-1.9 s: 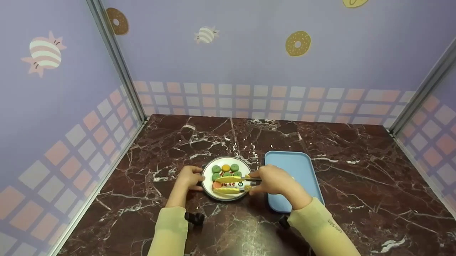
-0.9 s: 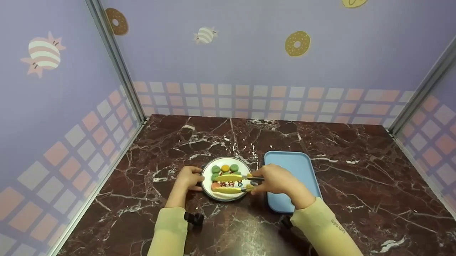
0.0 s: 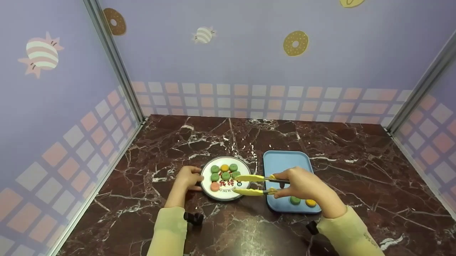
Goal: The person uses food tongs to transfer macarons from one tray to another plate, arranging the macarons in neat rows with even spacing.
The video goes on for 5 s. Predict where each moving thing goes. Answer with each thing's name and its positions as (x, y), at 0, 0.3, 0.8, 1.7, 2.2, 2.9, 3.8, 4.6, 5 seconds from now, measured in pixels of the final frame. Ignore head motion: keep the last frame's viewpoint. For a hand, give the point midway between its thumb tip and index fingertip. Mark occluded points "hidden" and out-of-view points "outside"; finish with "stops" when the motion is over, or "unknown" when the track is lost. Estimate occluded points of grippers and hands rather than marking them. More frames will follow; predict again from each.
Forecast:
yellow-tipped metal tongs: (264, 186) (276, 186) (300, 192) (326, 200) (326, 201) (325, 202) (325, 202) (309, 193) (298, 188)
green macaron: (295, 201) (295, 201) (295, 201) (295, 201) (295, 201) (295, 201) (294, 199) (280, 191) (269, 186)
right hand: (270, 185) (282, 186) (305, 191) (331, 201) (332, 202) (330, 202) (330, 202) (315, 193) (303, 187)

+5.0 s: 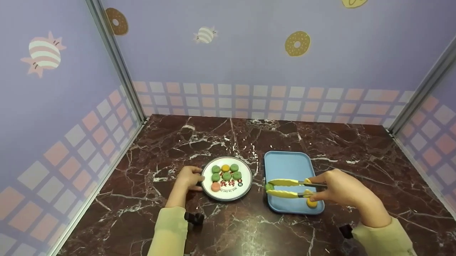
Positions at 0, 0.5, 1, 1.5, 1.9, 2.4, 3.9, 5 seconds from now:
yellow-tipped metal tongs: (299, 189) (282, 184) (263, 183) (254, 184) (253, 184) (253, 184) (287, 188) (333, 198)
green macaron: (270, 187) (255, 184) (237, 183) (230, 185) stops
right hand: (304, 188) (287, 183) (268, 181) (260, 183) (259, 184) (259, 183) (294, 188) (340, 200)

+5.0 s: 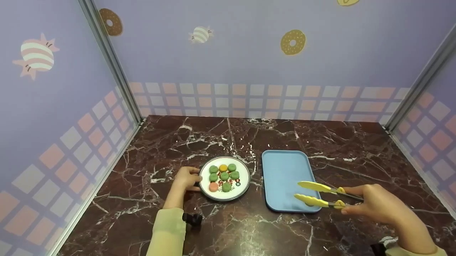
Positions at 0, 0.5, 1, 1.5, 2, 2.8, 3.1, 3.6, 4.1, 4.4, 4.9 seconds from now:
yellow-tipped metal tongs: (330, 196) (342, 201) (342, 203) (339, 202) (337, 202) (334, 198) (326, 194) (311, 186) (291, 180) (277, 178) (264, 179)
yellow macaron: (309, 202) (309, 202) (309, 202) (309, 202) (310, 200) (305, 196) (298, 192) (284, 185) (264, 180) (253, 180) (240, 182)
right hand: (337, 198) (352, 203) (350, 204) (347, 202) (344, 203) (338, 199) (331, 195) (316, 186) (296, 180) (282, 178) (268, 178)

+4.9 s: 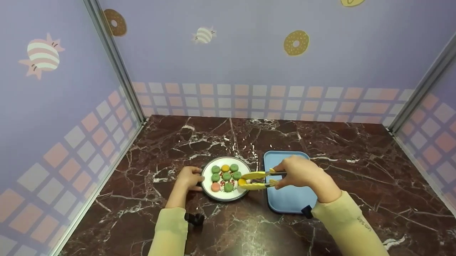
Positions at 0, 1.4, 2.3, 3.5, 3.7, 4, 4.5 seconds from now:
yellow-tipped metal tongs: (266, 180) (261, 180) (293, 180) (343, 169) (349, 170) (350, 172) (349, 175)
right hand: (270, 179) (266, 177) (299, 179) (342, 171) (346, 173) (348, 176) (351, 179)

